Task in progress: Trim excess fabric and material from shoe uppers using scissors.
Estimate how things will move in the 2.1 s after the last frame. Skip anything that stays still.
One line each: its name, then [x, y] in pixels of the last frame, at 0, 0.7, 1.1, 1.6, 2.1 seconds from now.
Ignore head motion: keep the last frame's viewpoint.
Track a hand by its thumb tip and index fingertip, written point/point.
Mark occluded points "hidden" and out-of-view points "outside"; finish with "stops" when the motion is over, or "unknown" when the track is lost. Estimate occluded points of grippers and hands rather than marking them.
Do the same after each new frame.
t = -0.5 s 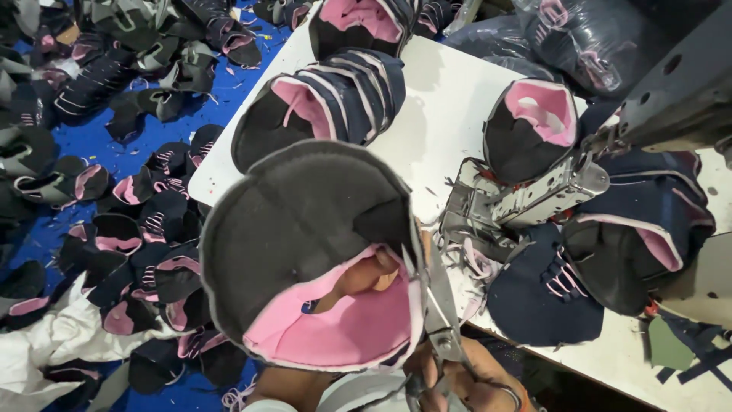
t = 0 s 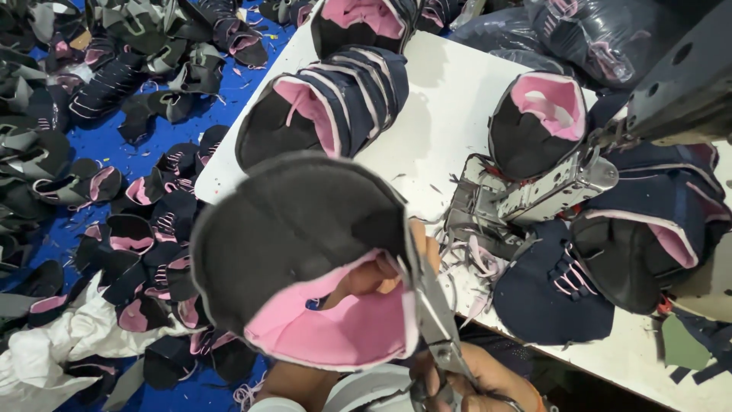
left hand: [386, 264]/[411, 267] [404, 263]/[417, 261] [402, 267]/[414, 257] [354, 314]/[362, 300] [337, 314]/[344, 297]
right hand: [468, 396]/[426, 367] [480, 393]/[432, 372] [475, 383]/[444, 368] [464, 388]/[448, 368] [488, 388]/[440, 346]

